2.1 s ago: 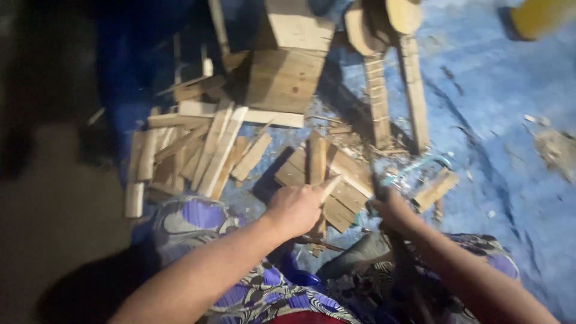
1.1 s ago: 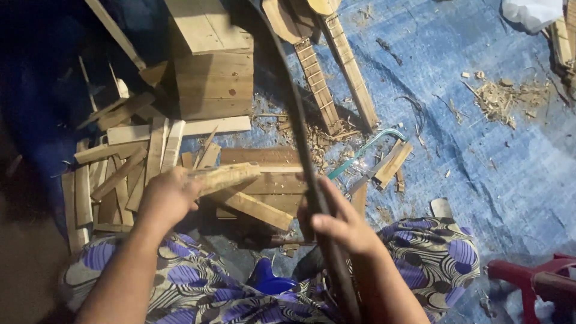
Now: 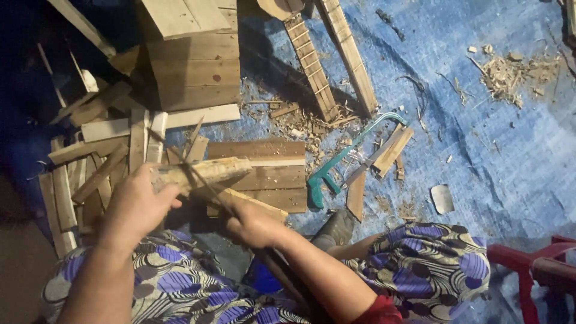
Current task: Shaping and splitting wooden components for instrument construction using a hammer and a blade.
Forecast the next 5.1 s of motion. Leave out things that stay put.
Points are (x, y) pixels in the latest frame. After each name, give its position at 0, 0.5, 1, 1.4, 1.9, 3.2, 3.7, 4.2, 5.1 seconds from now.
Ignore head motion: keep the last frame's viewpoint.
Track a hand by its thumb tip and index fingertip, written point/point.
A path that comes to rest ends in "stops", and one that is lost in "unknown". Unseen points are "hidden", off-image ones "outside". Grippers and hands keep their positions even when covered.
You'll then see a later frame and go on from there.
long-handled curved billhook blade: (230, 212) (221, 207) (220, 209) (231, 210) (221, 215) (289, 167) (271, 183) (246, 192) (261, 191)
pale tapered wood piece: (203, 173) (208, 170) (202, 168) (202, 173) (200, 171) hidden hidden (209, 157) (216, 160)
left hand: (171, 190)/(163, 175) (165, 183)/(155, 178) (176, 178)/(161, 174) (170, 187)/(159, 175) (174, 193)/(160, 186) (241, 144)/(242, 153) (203, 164)/(204, 166) (192, 161)/(180, 158) (189, 167)/(173, 158)
right hand: (234, 225)/(225, 219) (229, 220)/(220, 211) (227, 222)/(223, 211) (231, 223)/(228, 216) (222, 233)/(219, 221) (288, 181)/(286, 178) (264, 196)/(264, 193) (247, 204)/(240, 200) (256, 196)/(251, 193)

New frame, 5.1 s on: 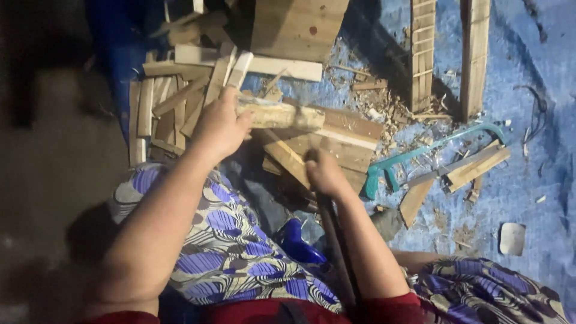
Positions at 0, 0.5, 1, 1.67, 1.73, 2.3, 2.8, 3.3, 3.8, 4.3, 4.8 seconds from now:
long-handled curved billhook blade: (314, 160) (306, 159) (297, 156) (319, 159) (328, 160) (303, 159) (301, 165) (291, 168) (282, 164) stops
pale tapered wood piece: (279, 115) (279, 114) (276, 109) (275, 112) (272, 114) (270, 106) (266, 103) (267, 100) (263, 92) (266, 95) (265, 97)
left hand: (250, 115)/(236, 100) (247, 113)/(233, 100) (245, 110)/(229, 99) (241, 93)/(238, 93) (242, 94)/(239, 95) (230, 80)/(238, 87) (215, 70)/(230, 80) (213, 65)/(226, 78) (207, 57)/(220, 68) (206, 51)/(217, 67) (210, 57)/(222, 69)
right hand: (307, 164)/(302, 158) (303, 165)/(299, 158) (296, 164)/(293, 159) (310, 163)/(308, 155) (318, 163)/(317, 158) (301, 172)/(297, 164) (297, 170)/(294, 164) (294, 178)/(291, 169) (289, 178)/(287, 164) (285, 184)/(281, 173) (284, 182)/(283, 170)

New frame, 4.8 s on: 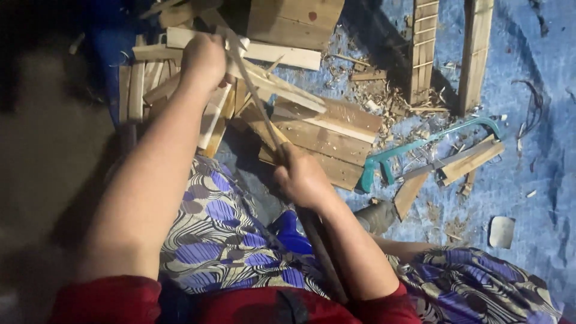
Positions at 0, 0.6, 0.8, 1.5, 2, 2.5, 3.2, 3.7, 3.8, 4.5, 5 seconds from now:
long-handled curved billhook blade: (281, 155) (317, 151) (311, 154) (321, 150) (297, 153) (303, 150) (324, 149) (327, 148) (321, 149) (307, 155) (317, 149)
pale tapered wood piece: (267, 83) (268, 85) (266, 85) (263, 79) (282, 91) (287, 92) (277, 88) (277, 89) (278, 90) (287, 93) (289, 91)
left hand: (213, 37)/(224, 52) (218, 44)/(223, 55) (216, 43)/(221, 58) (205, 40)/(218, 56) (251, 91)/(239, 68) (252, 88)/(248, 67) (258, 87)/(241, 65) (252, 107)/(247, 60) (251, 107)/(249, 60) (250, 100)/(250, 65) (257, 102)/(253, 57)
right hand: (284, 170)/(283, 158) (311, 154)/(305, 153) (307, 158)/(303, 159) (310, 156)/(309, 154) (303, 166)/(295, 156) (306, 165)/(300, 154) (320, 156)/(313, 158) (320, 153)/(313, 154) (318, 153)/(310, 152) (305, 163)/(294, 156) (313, 158)/(302, 150)

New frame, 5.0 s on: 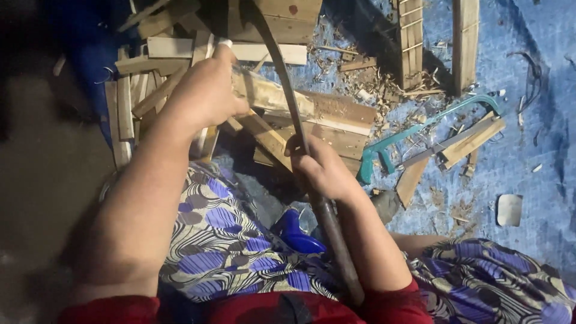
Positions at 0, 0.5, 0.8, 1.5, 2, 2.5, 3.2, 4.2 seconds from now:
long-handled curved billhook blade: (304, 149) (299, 150) (315, 148) (320, 146) (311, 168) (342, 156) (303, 156) (307, 151)
pale tapered wood piece: (270, 95) (267, 94) (260, 95) (272, 100) (281, 110) (302, 115) (279, 99) (277, 99)
left hand: (238, 109)/(229, 65) (236, 110)/(226, 63) (235, 114)/(223, 70) (264, 103)/(255, 65) (295, 71)/(287, 89) (295, 103)/(307, 94) (249, 89)/(245, 65) (243, 93)/(237, 65)
right hand: (301, 159)/(290, 152) (296, 161)/(286, 153) (312, 153)/(306, 151) (314, 151)/(305, 143) (314, 181)/(299, 167) (339, 169)/(326, 150) (304, 165)/(296, 162) (303, 158)/(296, 156)

